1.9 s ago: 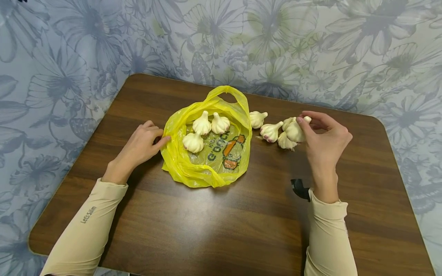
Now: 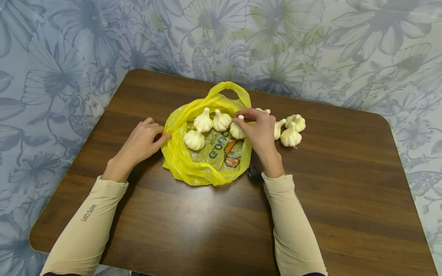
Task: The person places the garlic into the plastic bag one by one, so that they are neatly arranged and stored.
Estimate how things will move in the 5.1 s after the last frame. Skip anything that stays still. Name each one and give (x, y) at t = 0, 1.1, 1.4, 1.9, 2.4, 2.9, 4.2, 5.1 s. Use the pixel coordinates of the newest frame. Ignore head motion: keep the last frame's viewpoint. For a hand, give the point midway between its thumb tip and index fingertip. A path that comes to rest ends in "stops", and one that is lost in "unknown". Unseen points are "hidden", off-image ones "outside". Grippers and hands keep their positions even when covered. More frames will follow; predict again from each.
white garlic bulb: (291, 137) (291, 137) (291, 137) (291, 137) (291, 137) (289, 138) (290, 130) (270, 125)
right hand: (235, 116) (240, 111) (248, 108) (268, 111) (299, 117) (295, 122) (297, 116) (277, 109)

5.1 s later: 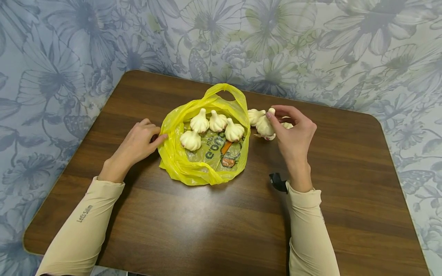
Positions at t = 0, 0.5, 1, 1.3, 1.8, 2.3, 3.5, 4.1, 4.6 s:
white garlic bulb: (265, 125) (250, 117) (239, 121) (225, 126) (215, 131) (213, 137) stops
right hand: (271, 109) (256, 101) (242, 105) (226, 111) (215, 118) (211, 125) (231, 113) (246, 109) (277, 107)

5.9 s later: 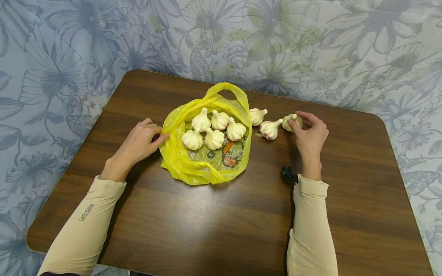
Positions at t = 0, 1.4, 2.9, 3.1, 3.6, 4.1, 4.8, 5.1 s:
white garlic bulb: (291, 123) (293, 122) (243, 125) (238, 132) (231, 144) (234, 147) stops
right hand: (294, 114) (300, 109) (243, 115) (235, 123) (227, 137) (230, 142) (232, 140) (248, 126)

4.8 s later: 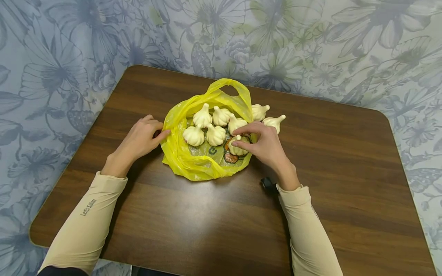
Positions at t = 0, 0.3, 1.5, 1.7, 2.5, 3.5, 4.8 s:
purple-streaked garlic bulb: (273, 124) (273, 124) (271, 126) (271, 126) (276, 123) (277, 118) (229, 132)
right hand: (234, 137) (250, 123) (283, 115) (283, 115) (289, 112) (289, 106) (234, 122)

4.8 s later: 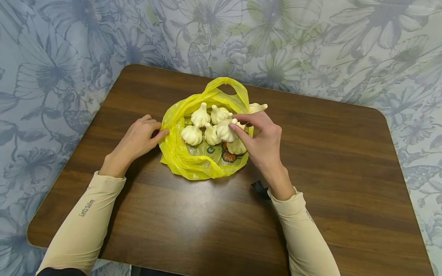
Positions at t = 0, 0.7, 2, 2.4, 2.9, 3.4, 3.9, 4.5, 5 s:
purple-streaked garlic bulb: (227, 130) (211, 140) (199, 150) stops
right hand: (232, 120) (212, 133) (197, 146) (203, 139) (237, 115) (276, 104) (272, 103) (264, 105) (274, 101)

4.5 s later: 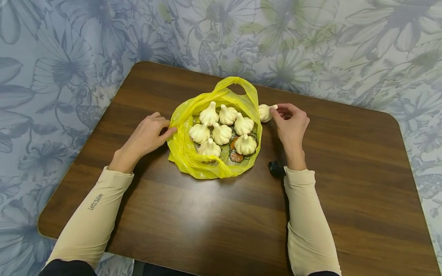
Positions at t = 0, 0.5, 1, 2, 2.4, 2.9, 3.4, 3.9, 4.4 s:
white garlic bulb: (265, 113) (272, 111) (277, 105) (250, 112) (240, 123) (230, 139) (229, 150) (228, 155) (229, 154)
right hand: (274, 106) (285, 102) (293, 97) (262, 101) (248, 113) (235, 131) (230, 143) (227, 149) (226, 145)

